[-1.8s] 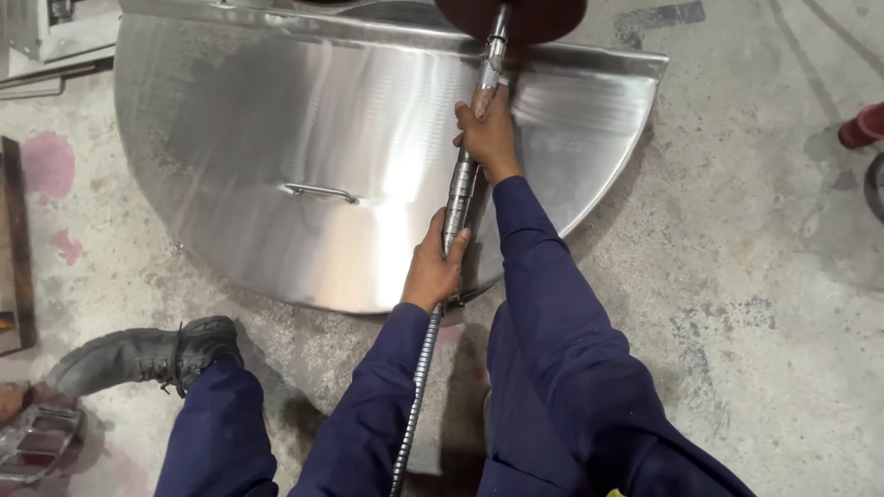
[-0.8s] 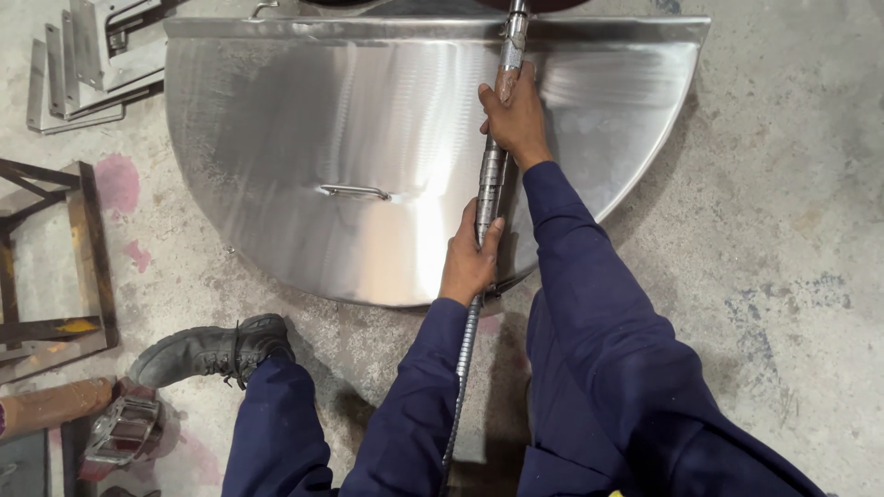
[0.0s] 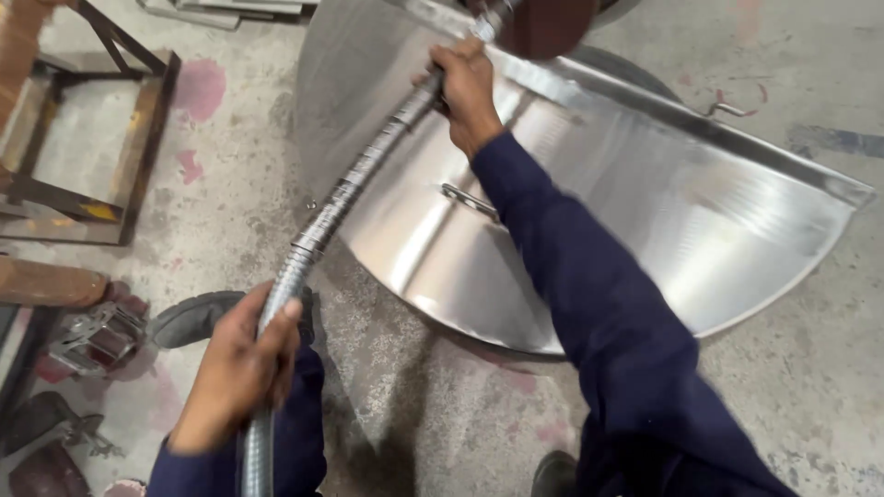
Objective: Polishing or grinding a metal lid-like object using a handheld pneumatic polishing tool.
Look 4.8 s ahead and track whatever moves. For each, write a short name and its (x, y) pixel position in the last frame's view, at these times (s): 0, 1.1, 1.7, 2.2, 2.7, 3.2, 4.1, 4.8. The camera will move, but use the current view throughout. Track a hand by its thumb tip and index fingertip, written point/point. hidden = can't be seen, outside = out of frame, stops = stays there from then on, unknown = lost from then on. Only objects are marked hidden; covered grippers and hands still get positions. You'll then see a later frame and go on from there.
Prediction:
flexible-shaft polisher with maroon disc: (401, 121) (375, 127) (380, 126) (375, 128) (369, 120) (366, 127) (370, 139) (370, 144)
left hand: (299, 305)/(299, 284) (324, 249)/(323, 236) (330, 248)/(328, 235) (329, 248)/(326, 239) (325, 254)/(320, 242) (325, 250)/(319, 242) (328, 254)/(322, 244) (326, 257)/(322, 249)
right hand: (433, 44)/(446, 49) (398, 43)/(408, 41) (397, 48)/(407, 44) (397, 48)/(404, 49) (387, 41)/(396, 47) (388, 48)/(397, 49) (393, 58)/(404, 58) (394, 61)/(408, 55)

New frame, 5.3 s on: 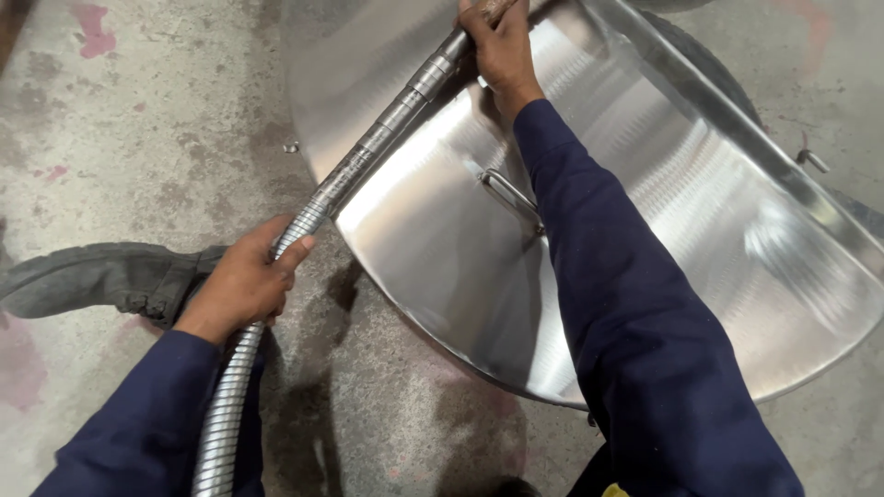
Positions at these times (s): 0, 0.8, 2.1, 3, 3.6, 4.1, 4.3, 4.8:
flexible-shaft polisher with maroon disc: (407, 104) outside outside outside outside outside outside outside
semicircular stainless steel lid: (608, 186) (608, 186) (608, 186) (558, 272) (535, 275) (588, 279) stops
left hand: (316, 239)/(303, 217) outside outside/(543, 465) (515, 275)/(502, 263) (481, 218)/(468, 215) (455, 337)/(454, 308) (437, 414)/(438, 384) outside
right hand: (469, 10)/(481, 3) outside/(867, 346) outside outside outside outside outside outside

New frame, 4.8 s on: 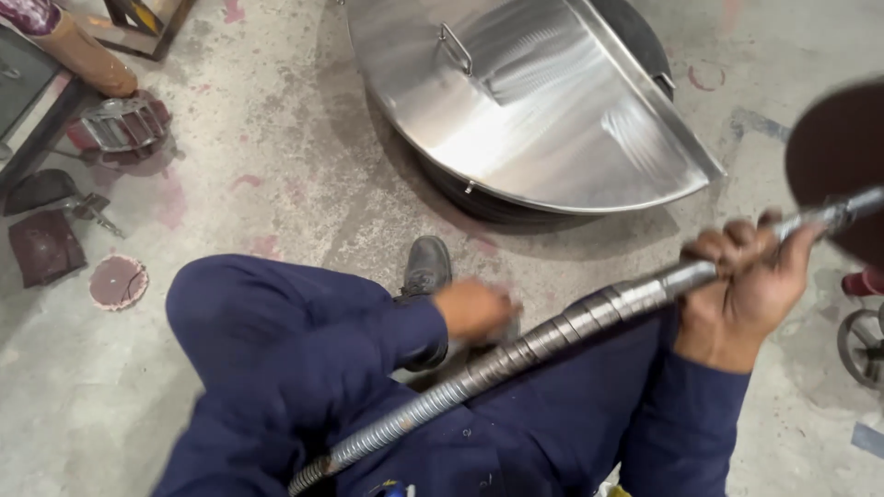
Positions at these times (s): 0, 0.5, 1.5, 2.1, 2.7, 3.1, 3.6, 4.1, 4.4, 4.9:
flexible-shaft polisher with maroon disc: (622, 301) (402, 205) (335, 275) (360, 286) (367, 282) (368, 283) (356, 278) (345, 276) stops
left hand: (497, 324)/(513, 309) (401, 268)/(379, 216) (328, 306)/(303, 308) (357, 306)/(336, 311) (365, 308)/(346, 312) (365, 309)/(346, 312) (355, 304)/(337, 311) (345, 302)/(327, 310) stops
right hand: (823, 236)/(767, 235) (472, 139)/(460, 147) (351, 215)/(372, 202) (373, 226)/(392, 215) (381, 224)/(402, 215) (380, 224)/(393, 221) (365, 222)/(381, 218) (351, 217)/(370, 207) (346, 216)/(362, 204) (344, 216)/(359, 208)

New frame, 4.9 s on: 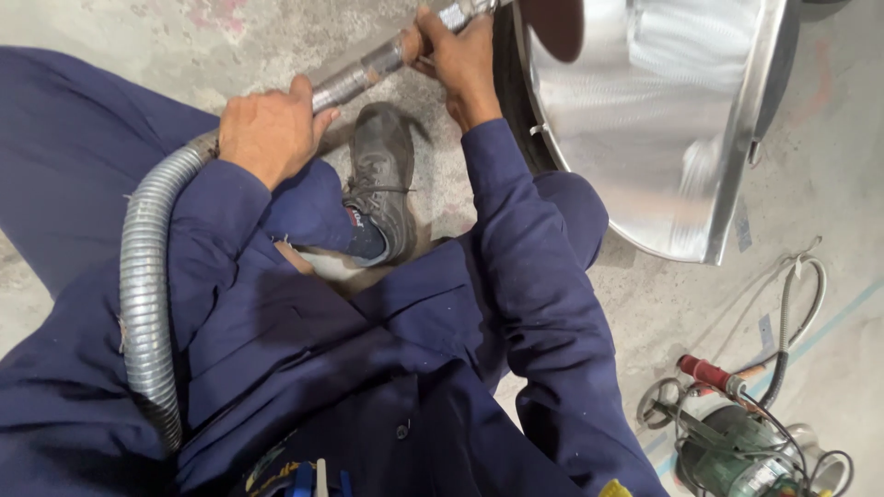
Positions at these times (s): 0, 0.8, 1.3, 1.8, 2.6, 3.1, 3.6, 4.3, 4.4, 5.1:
flexible-shaft polisher with maroon disc: (354, 79) (375, 109) (378, 110) (344, 58) (393, 67) (376, 93) (377, 95) (371, 88) (370, 88) (359, 67)
left hand: (334, 114)/(294, 103) (347, 140)/(312, 122) (349, 144)/(315, 125) (310, 154)/(342, 120) (375, 97)/(373, 66) (366, 120)/(364, 91) (367, 120)/(365, 85) (361, 115)/(359, 81) (361, 114)/(360, 81) (355, 96)/(351, 62)
right hand: (422, 16)/(440, 21) (449, 59)/(466, 68) (449, 62)/(461, 73) (489, 1)/(485, 2) (468, 27)/(467, 30) (440, 57)/(463, 48) (442, 65)/(462, 71) (433, 53)/(451, 62) (431, 50)/(451, 59) (419, 20)/(435, 23)

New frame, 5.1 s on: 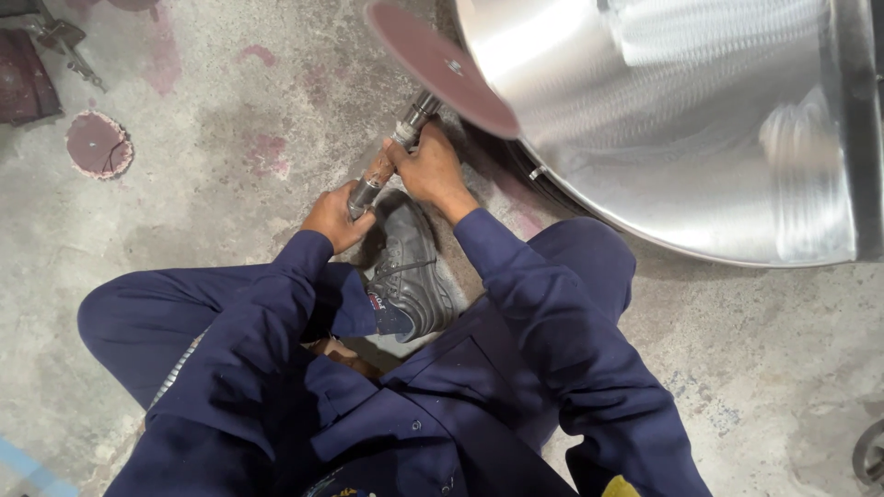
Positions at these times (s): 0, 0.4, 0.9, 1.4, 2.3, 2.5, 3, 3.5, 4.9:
flexible-shaft polisher with maroon disc: (363, 195) (362, 189) (376, 225) (380, 227) (368, 210) (362, 202) (353, 185) (360, 206) (313, 142)
left hand: (371, 215)/(364, 190) (370, 210)/(363, 187) (380, 246)/(374, 216) (384, 246)/(382, 219) (375, 229)/(370, 206) (371, 221)/(365, 200) (362, 208)/(353, 181) (367, 226)/(359, 193) (321, 169)/(310, 141)
right hand: (386, 143)/(407, 133) (383, 134)/(406, 119) (400, 179)/(429, 161) (407, 180)/(438, 163) (389, 160)/(415, 146) (383, 150)/(409, 135) (373, 130)/(398, 120) (382, 153)/(406, 145) (337, 70)/(355, 62)

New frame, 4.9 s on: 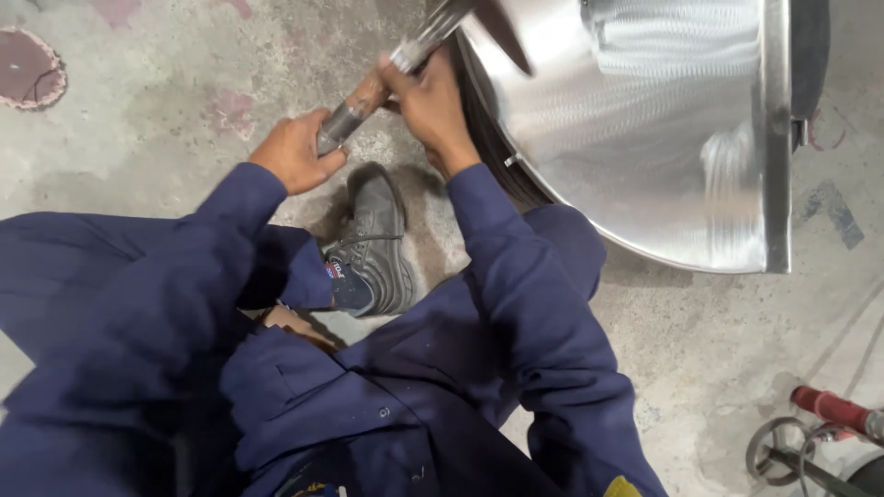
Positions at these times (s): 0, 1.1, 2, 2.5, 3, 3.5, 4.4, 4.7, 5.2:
flexible-shaft polisher with maroon disc: (340, 124) outside (382, 146) (428, 116) (426, 116) (318, 137) (431, 137) (463, 143) (334, 162)
left hand: (341, 153)/(331, 124) (406, 61)/outside (335, 176)/(359, 129) (376, 154)/(402, 103) (372, 151)/(400, 102) (270, 182)/(287, 131) (398, 176)/(407, 127) (422, 182)/(431, 144) (298, 206)/(301, 167)

